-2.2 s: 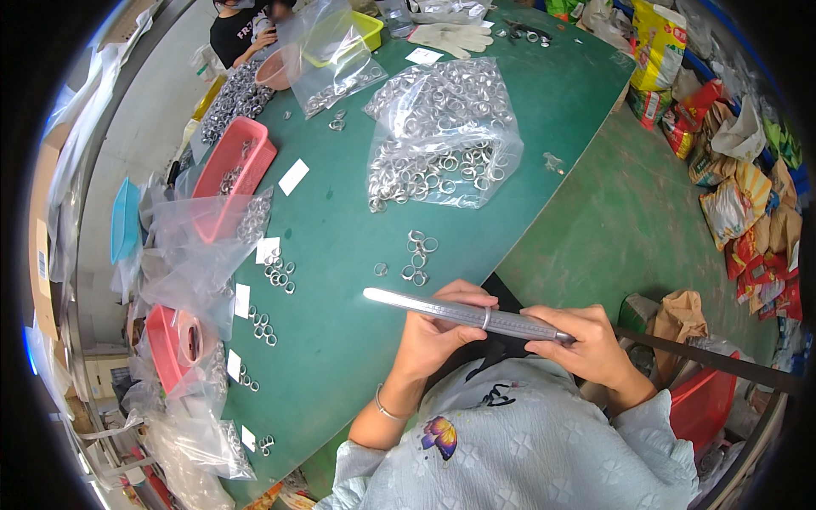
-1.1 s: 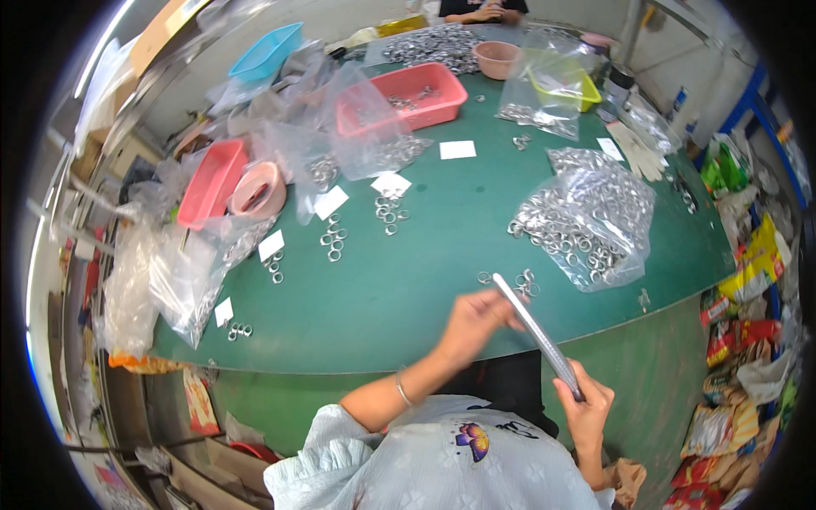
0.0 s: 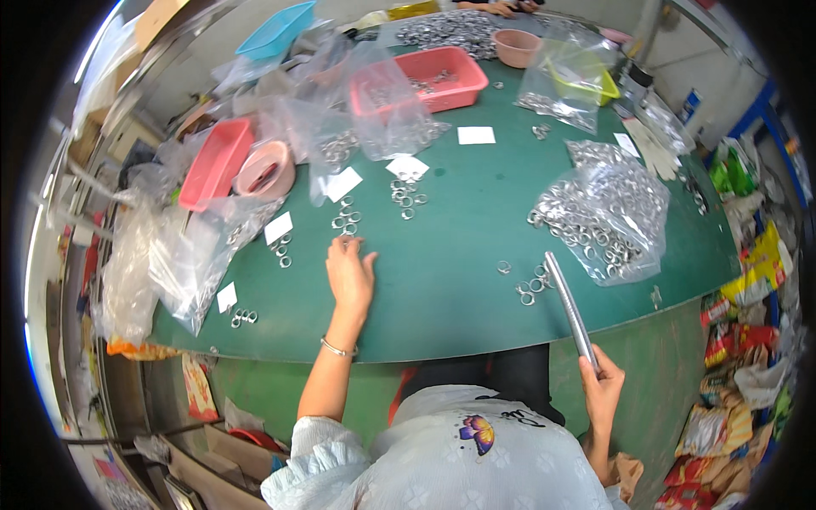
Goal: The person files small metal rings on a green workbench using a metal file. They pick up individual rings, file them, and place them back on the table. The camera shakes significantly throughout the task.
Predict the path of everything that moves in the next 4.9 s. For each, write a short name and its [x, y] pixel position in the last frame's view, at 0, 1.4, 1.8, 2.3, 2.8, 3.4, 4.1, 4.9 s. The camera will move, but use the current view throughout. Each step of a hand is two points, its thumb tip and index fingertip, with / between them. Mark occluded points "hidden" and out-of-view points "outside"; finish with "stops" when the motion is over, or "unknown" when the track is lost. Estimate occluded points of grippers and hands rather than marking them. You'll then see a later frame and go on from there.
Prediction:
tapered metal ring-sizing rod: [573, 310] [556, 343] [549, 346] [548, 342] [544, 349] [538, 358] [540, 337] [549, 330]
small silver ring: [504, 268] [519, 294] [512, 293] [549, 331] [543, 339] [542, 351] [466, 293] [409, 249]
left hand: [373, 254]/[366, 240] [512, 306]/[516, 289] [501, 292]/[513, 278] [539, 333]/[552, 311] [536, 354]/[544, 331] [538, 371]/[544, 345] [516, 322]/[521, 303] [416, 257]/[410, 242]
right hand: [580, 359]/[584, 348] [575, 388]/[581, 370] [569, 389]/[577, 369] [568, 386]/[579, 365] [563, 393]/[578, 370] [562, 399]/[576, 375] [562, 378]/[574, 356] [565, 369]/[571, 358]

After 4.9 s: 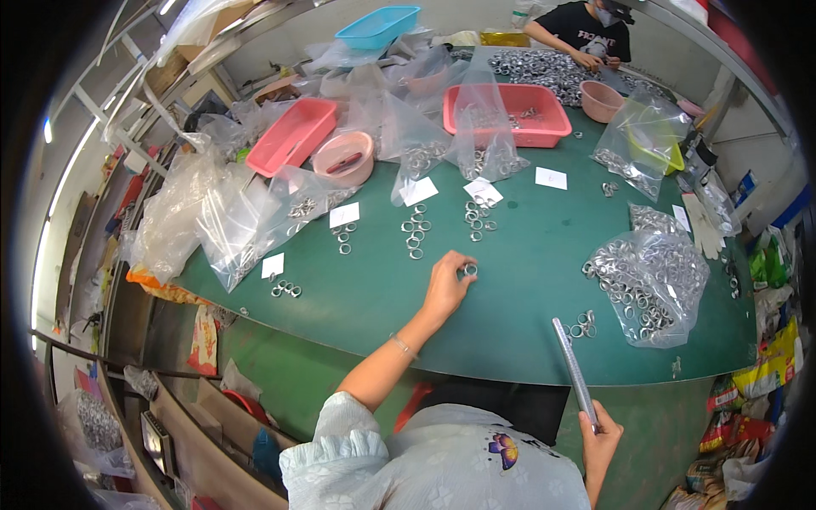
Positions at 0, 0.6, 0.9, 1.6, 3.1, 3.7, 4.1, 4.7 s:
tapered metal ring-sizing rod: [576, 375] [605, 372] [614, 377] [594, 384] [585, 392] [580, 390] [582, 384] [583, 381]
small silver ring: [469, 269] [475, 242] stops
small silver ring: [589, 315] [589, 315] [586, 314] [593, 324] [605, 395] [602, 399] [601, 392] [599, 390]
left hand: [473, 278]/[471, 263] [557, 321]/[563, 300] [583, 320]/[587, 311] [582, 330]/[588, 313] [581, 403]/[593, 386] [578, 410]/[589, 389] [584, 403]/[594, 385] [587, 400]/[602, 383]
right hand: [582, 413]/[589, 405] [601, 413]/[608, 403] [606, 418]/[613, 408] [594, 430]/[604, 416] [585, 444]/[605, 425] [584, 446]/[607, 425] [586, 434]/[608, 414] [585, 430]/[604, 410]

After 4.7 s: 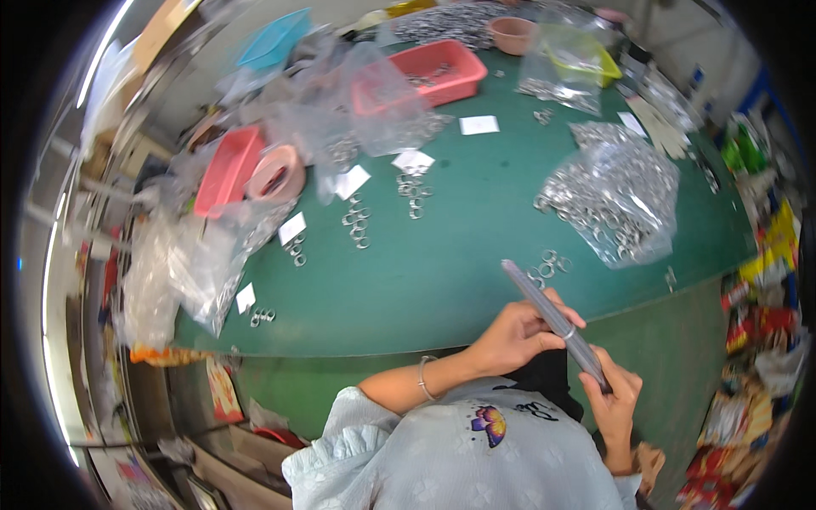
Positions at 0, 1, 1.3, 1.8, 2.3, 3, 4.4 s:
tapered metal ring-sizing rod: [558, 324] [547, 307] [587, 292] [600, 300] [561, 311] [567, 328] [565, 338]
small silver ring: [569, 333] [315, 275] [306, 265] stops
small silver ring: [549, 256] [549, 256] [549, 256] [550, 251] [525, 263] [531, 287] [553, 334]
left hand: [566, 344]/[578, 321] [324, 277]/[314, 270] [346, 253]/[332, 240] [553, 257]/[549, 244] [519, 268]/[521, 247] [530, 296]/[535, 268] [545, 337]/[565, 302]
right hand: [580, 374]/[594, 347] [570, 353]/[572, 343] [597, 341]/[597, 331] [604, 350]/[606, 338] [580, 366]/[579, 351] [587, 378]/[586, 361] [589, 393]/[586, 372]

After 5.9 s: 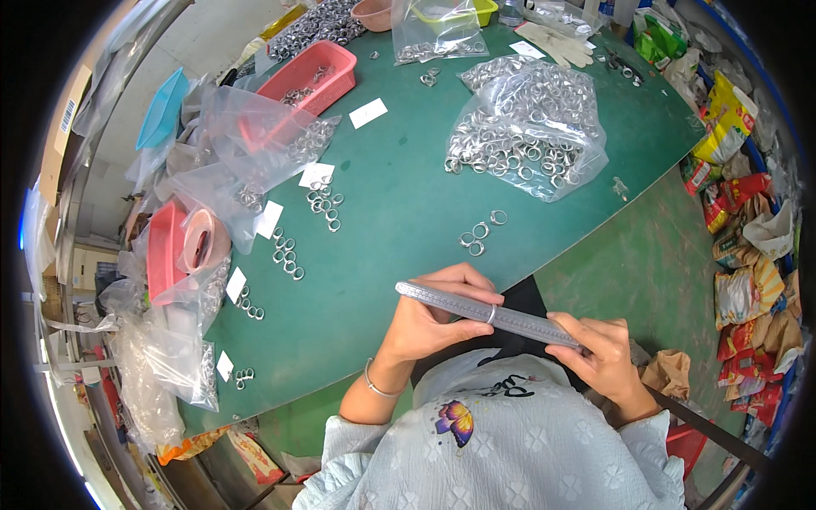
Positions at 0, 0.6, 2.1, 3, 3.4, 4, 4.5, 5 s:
tapered metal ring-sizing rod: [490, 315] [490, 317] [492, 306] [486, 284] [496, 278] [529, 261] stops
small silver ring: [492, 314] [494, 317] [491, 304] [480, 280] [420, 247] [422, 257] [436, 254] [443, 251]
left hand: [492, 335]/[498, 301] [497, 338]/[504, 303] [495, 322]/[500, 292] [480, 284]/[484, 269] [410, 249]/[423, 238] [397, 243]/[422, 255] [411, 238]/[438, 252] [414, 233]/[448, 249]
right hand: [548, 350]/[555, 315] [548, 349]/[555, 315] [544, 342]/[549, 309] [530, 318]/[536, 295] [540, 314]/[541, 297] [565, 310]/[555, 297] stops

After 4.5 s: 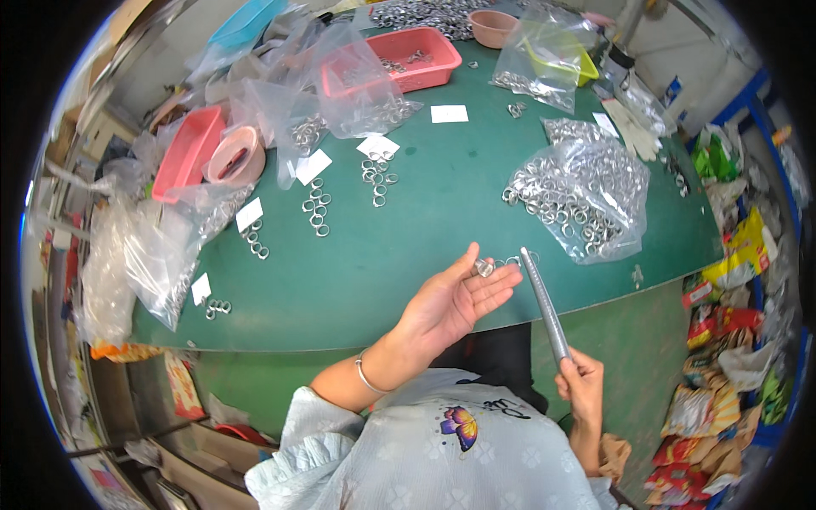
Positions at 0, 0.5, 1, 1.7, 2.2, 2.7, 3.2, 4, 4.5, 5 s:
tapered metal ring-sizing rod: [546, 306] [548, 304] [546, 306] [543, 304] [542, 301] [541, 301] [539, 301] [553, 307] [569, 301] [556, 307]
small silver ring: [485, 268] [495, 268] [510, 299] [514, 339] [497, 353] [496, 357] [494, 352] hidden hidden hidden
small silver ring: [512, 263] [512, 263] [512, 263] [512, 263] [512, 263] [512, 263] [512, 263] [512, 263] [512, 263] [512, 242]
left hand: [469, 245]/[487, 267] [477, 241]/[500, 268] [495, 261]/[517, 295] [523, 299]/[512, 338] [513, 313]/[488, 357] [517, 324]/[486, 359] [509, 324]/[488, 356] [484, 122]/[493, 126] [515, 275]/[511, 247] [504, 250]/[507, 233]

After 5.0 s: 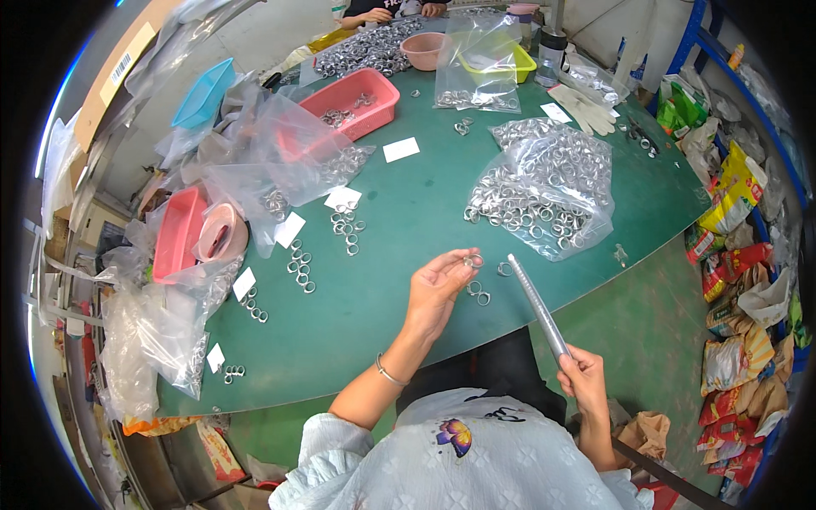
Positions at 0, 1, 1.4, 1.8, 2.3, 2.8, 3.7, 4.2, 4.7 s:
tapered metal ring-sizing rod: [541, 309] [515, 331] [509, 331] [501, 338] [494, 343] [493, 347] [489, 350] stops
small silver ring: [473, 261] [463, 281] [460, 282] [516, 346] [516, 354] [517, 357] [511, 359] stops
left hand: [470, 270]/[470, 252] [459, 283]/[462, 274] [454, 291]/[458, 269] [510, 355]/[518, 333] [512, 369]/[519, 342] [513, 378]/[522, 344] [507, 378]/[516, 349] stops
right hand: [559, 356]/[553, 342] [542, 372]/[545, 358] [537, 372]/[541, 356] [533, 378]/[541, 354] [532, 386]/[546, 357] stops

